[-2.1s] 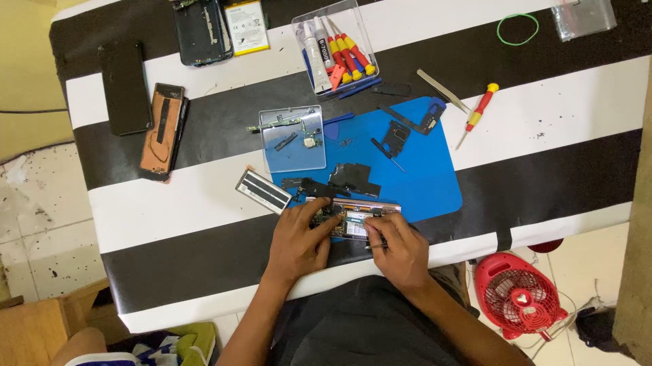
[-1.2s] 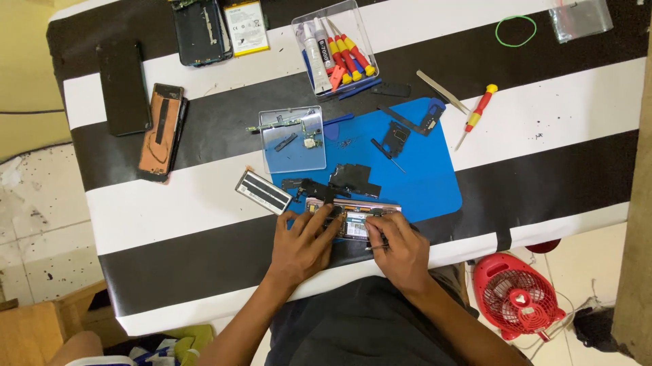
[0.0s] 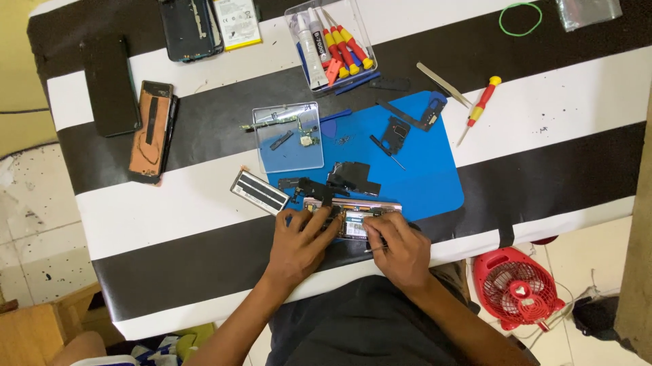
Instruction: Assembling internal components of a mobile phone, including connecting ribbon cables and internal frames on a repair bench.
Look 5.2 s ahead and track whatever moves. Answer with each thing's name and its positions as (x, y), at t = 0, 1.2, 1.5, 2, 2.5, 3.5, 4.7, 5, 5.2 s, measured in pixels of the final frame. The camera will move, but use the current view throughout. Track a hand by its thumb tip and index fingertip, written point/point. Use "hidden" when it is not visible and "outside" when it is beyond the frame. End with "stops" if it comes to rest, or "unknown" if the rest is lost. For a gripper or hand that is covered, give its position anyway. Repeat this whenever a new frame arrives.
slim metal tweezers: (377, 248) (376, 252) (376, 252) (377, 252) (376, 251) (368, 254) (379, 252) (398, 250) (395, 252)
right hand: (369, 223)/(364, 221) (371, 224)/(363, 224) (372, 224)/(364, 224) (374, 226)/(366, 227) (373, 224)/(366, 226) (372, 227)/(362, 220) (375, 226)/(370, 222) (395, 225)/(387, 221) (391, 226)/(381, 223)

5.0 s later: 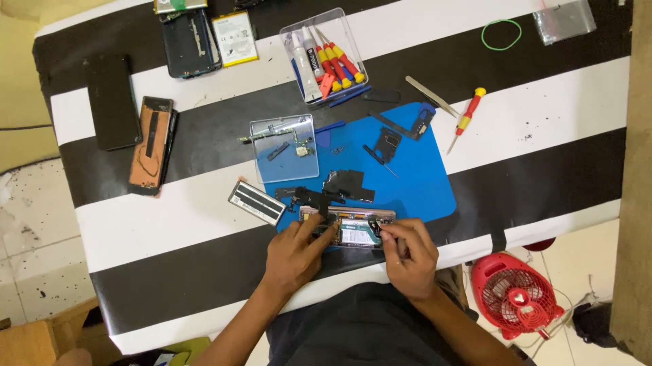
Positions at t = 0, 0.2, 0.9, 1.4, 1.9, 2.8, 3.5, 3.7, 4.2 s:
slim metal tweezers: (392, 255) (390, 257) (396, 268) (394, 272) (395, 277) (387, 271) (394, 279) (392, 277) (405, 277)
left hand: (317, 236)/(335, 228) (317, 236)/(334, 230) (313, 233)/(336, 225) (313, 234)/(336, 223) (311, 233)/(336, 224) (316, 235)/(335, 228) (316, 234)/(336, 224) (316, 233)/(336, 223) (363, 258)/(382, 242)
right hand: (389, 230)/(381, 227) (385, 232)/(376, 228) (386, 248)/(386, 240) (387, 252)/(388, 240) (392, 254)/(391, 244) (388, 248)/(381, 242) (387, 251)/(386, 242) (385, 249)/(385, 242) (398, 248)/(396, 238)

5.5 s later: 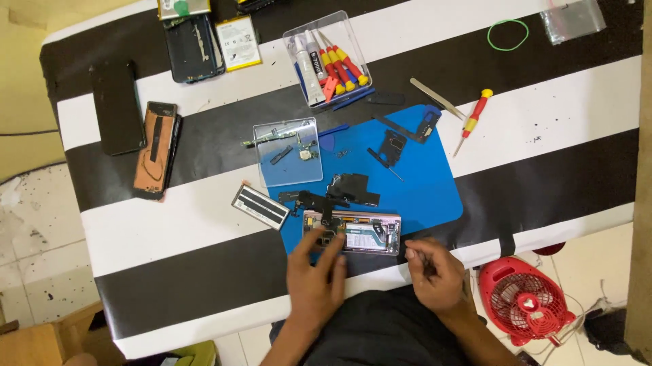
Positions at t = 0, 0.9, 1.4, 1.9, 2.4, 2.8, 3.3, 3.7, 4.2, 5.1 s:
small black plastic cover bracket: (289, 197) (289, 197) (289, 197) (289, 197) (295, 198) (298, 202) (300, 188) (351, 209) (385, 265) (396, 236)
slim metal tweezers: (421, 262) (478, 133) (470, 128) (458, 130) (459, 129) (458, 128) (457, 128) (435, 196) (405, 287) (410, 248)
left hand: (340, 256)/(340, 235) (208, 146)/(205, 136) (210, 146)/(213, 134) (213, 146)/(217, 137) (297, 218)/(308, 212) (292, 207)/(288, 194) (289, 192)/(289, 185) (348, 219)/(348, 194) (381, 262)/(375, 231) (358, 248)/(363, 232)
right hand: (411, 253)/(409, 244) (472, 107)/(466, 115) (456, 109)/(455, 119) (446, 112)/(443, 119) (448, 109)/(445, 118) (446, 110)/(444, 118) (446, 111)/(444, 120) (389, 225)/(378, 210) (391, 290)/(388, 253) (398, 256)/(397, 219)

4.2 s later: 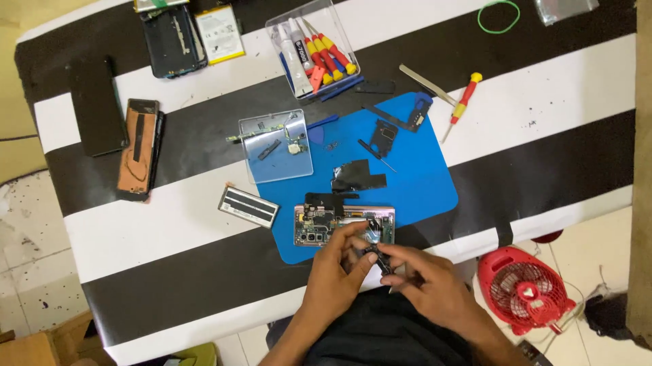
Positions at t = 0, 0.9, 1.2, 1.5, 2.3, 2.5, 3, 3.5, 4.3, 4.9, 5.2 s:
small black plastic cover bracket: (379, 258) (390, 228) stops
slim metal tweezers: (399, 280) (403, 240) (400, 236) (399, 238) (395, 241) (397, 241) (408, 241) (425, 213) stops
left hand: (374, 255)/(367, 224) (351, 241)/(355, 225) (353, 245)/(363, 233) (354, 244)/(364, 232) (357, 247)/(370, 237) (358, 248)/(371, 237) (371, 249)/(383, 229) (382, 247)/(382, 229) (388, 239)/(388, 219) stops
right hand: (386, 283)/(381, 245) (392, 248)/(389, 210) (389, 247)/(383, 210) (387, 248)/(382, 211) (389, 247)/(383, 214) (390, 247)/(385, 214) (393, 243)/(395, 212) (420, 216)/(411, 220) (418, 217)/(410, 215) stops

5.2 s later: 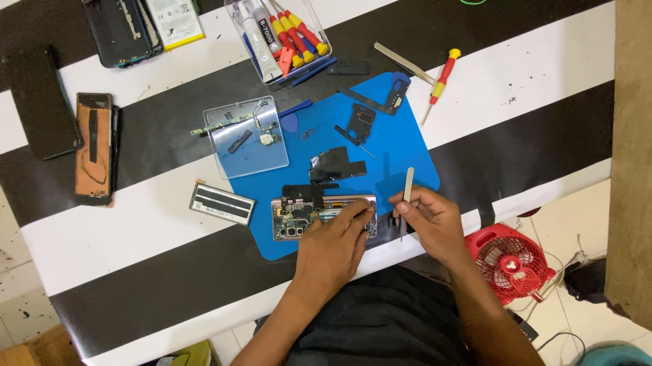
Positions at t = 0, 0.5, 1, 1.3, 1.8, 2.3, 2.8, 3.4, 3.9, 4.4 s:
slim metal tweezers: (406, 198) (407, 200) (392, 206) (388, 209) (384, 208) (391, 208) (393, 208) (385, 200) (377, 201) (377, 204)
left hand: (367, 232)/(372, 210) (362, 231)/(365, 213) (345, 230)/(355, 224) (346, 231)/(358, 224) (346, 231)/(362, 222) (367, 237)/(366, 211) (368, 237)/(365, 213) (367, 233)/(367, 217) (364, 232)/(366, 212) (368, 237)/(366, 205)
right hand: (401, 202)/(394, 199) (400, 204)/(401, 189) (369, 221)/(372, 193) (373, 221)/(370, 201) (367, 224)/(364, 196) (373, 223)/(370, 198) (375, 223)/(371, 200) (371, 219)/(371, 204) (369, 222)/(375, 199) (371, 227)/(373, 204)

